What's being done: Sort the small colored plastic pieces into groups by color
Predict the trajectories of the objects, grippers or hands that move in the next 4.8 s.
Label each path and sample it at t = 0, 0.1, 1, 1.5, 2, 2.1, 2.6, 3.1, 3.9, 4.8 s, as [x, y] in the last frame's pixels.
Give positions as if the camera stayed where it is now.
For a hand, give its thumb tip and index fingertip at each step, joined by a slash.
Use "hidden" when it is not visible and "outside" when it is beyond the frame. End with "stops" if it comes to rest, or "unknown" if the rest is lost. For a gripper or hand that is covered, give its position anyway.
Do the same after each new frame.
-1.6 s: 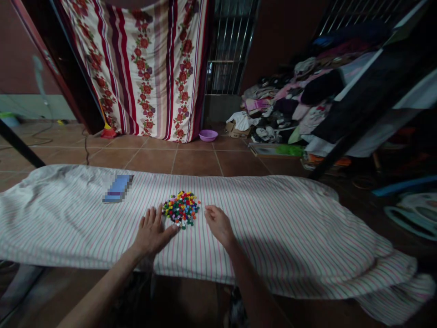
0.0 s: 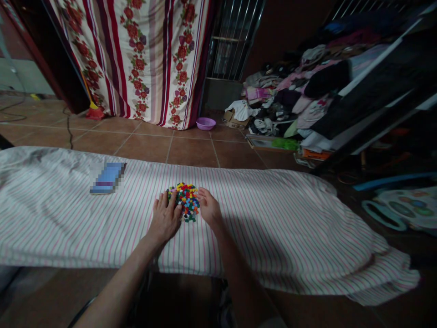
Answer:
dark green plastic piece: hidden hidden hidden hidden hidden hidden [193, 200] [208, 197] [217, 199] [222, 198]
left hand: [178, 211]/[181, 203] [179, 210]/[182, 203] [183, 232]/[190, 219] [181, 224]/[186, 212] [183, 221]/[189, 210] [185, 222]/[191, 212] [187, 225]/[194, 218] [189, 224]/[194, 216] [193, 224]/[198, 217] [202, 239]/[210, 233]
right hand: [201, 197]/[197, 189] [198, 196]/[195, 189] [204, 205]/[200, 205] [201, 206]/[194, 202] [195, 204]/[191, 203] [195, 203]/[191, 201] [194, 204]/[191, 202] [208, 200]/[206, 198] [219, 201]/[215, 199] [222, 199]/[221, 199]

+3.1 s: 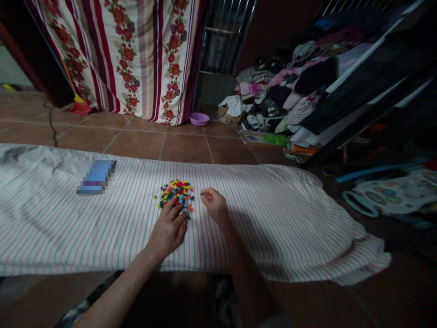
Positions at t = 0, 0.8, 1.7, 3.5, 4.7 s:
dark green plastic piece: [203, 194] [212, 195] [216, 194] [208, 174] [208, 174]
left hand: [183, 222]/[189, 214] [188, 221]/[193, 214] [197, 236]/[205, 229] [199, 240]/[209, 230] [201, 243]/[210, 232]
right hand: [203, 196]/[200, 194] [213, 197]/[209, 195] [217, 195]/[215, 195] unknown

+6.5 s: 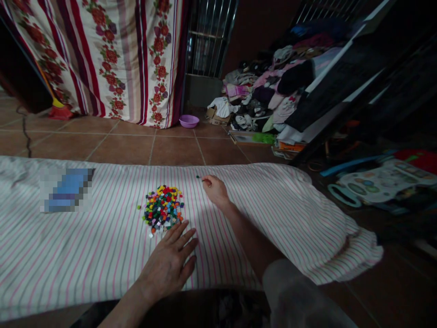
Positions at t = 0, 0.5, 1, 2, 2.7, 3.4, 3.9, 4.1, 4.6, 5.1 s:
red plastic piece: hidden hidden hidden [184, 193] [216, 176] stops
right hand: [206, 183]/[201, 180] [201, 180]/[196, 175] [201, 179]/[197, 175] [184, 196]/[181, 196] [213, 177]/[211, 176] [216, 175]/[214, 175] [221, 176]/[219, 177] [220, 176]/[219, 177] [219, 177]/[219, 174] [180, 201]/[176, 201]

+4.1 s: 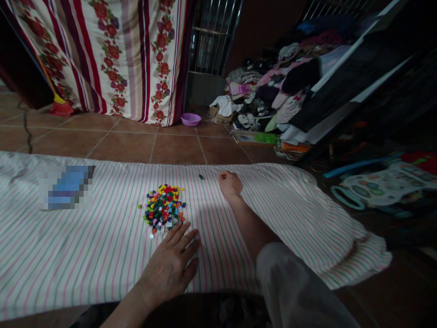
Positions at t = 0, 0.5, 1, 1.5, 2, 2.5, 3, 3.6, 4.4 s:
orange plastic piece: hidden hidden hidden [183, 201] [191, 203] [225, 188] [236, 175] [237, 176] [240, 176]
left hand: [193, 260]/[202, 244] [195, 261]/[203, 245] [194, 260]/[203, 246] [187, 261]/[195, 249] [133, 258]/[136, 235] [131, 235]/[134, 221] [132, 227]/[136, 214] stops
right hand: [222, 176]/[221, 177] [222, 177]/[221, 174] [182, 201]/[178, 201] [183, 203]/[180, 202] [183, 207]/[187, 203] [219, 188]/[220, 188] [234, 177]/[233, 177] [236, 178]/[235, 178] [240, 177]/[237, 177]

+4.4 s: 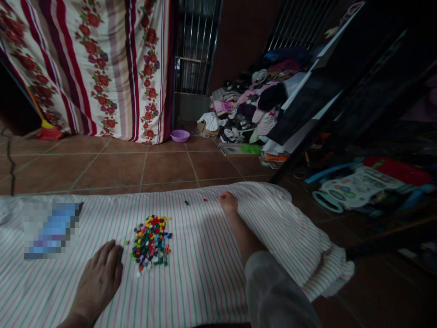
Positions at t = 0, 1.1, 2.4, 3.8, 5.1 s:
light blue plastic piece: hidden hidden [165, 232] [233, 195] [232, 196]
left hand: [119, 263]/[122, 249] [119, 262]/[121, 247] [122, 265]/[117, 247] [123, 270]/[118, 251] [123, 269]/[118, 250]
right hand: [222, 198]/[220, 198] [179, 245]/[175, 242] [169, 235]/[166, 233] [233, 196]/[231, 195] [219, 200]/[217, 201]

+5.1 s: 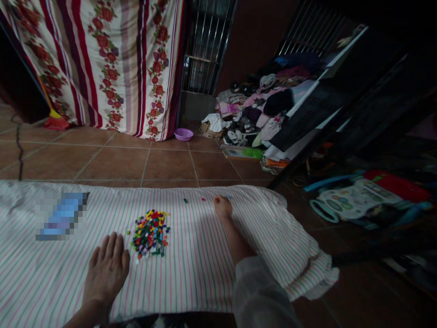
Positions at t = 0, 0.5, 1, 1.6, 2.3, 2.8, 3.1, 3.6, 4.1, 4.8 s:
white plastic piece: hidden hidden hidden hidden [161, 246] [164, 245] [175, 242] [188, 229] [188, 223] [189, 217]
right hand: [217, 200]/[215, 201] [219, 200]/[216, 199] [189, 228]/[185, 224] [167, 248]/[163, 243] [165, 248]/[161, 244] [168, 250]/[165, 247] [174, 245]/[172, 241] [188, 230]/[185, 226] [187, 223]/[184, 220] [187, 217]/[185, 215]

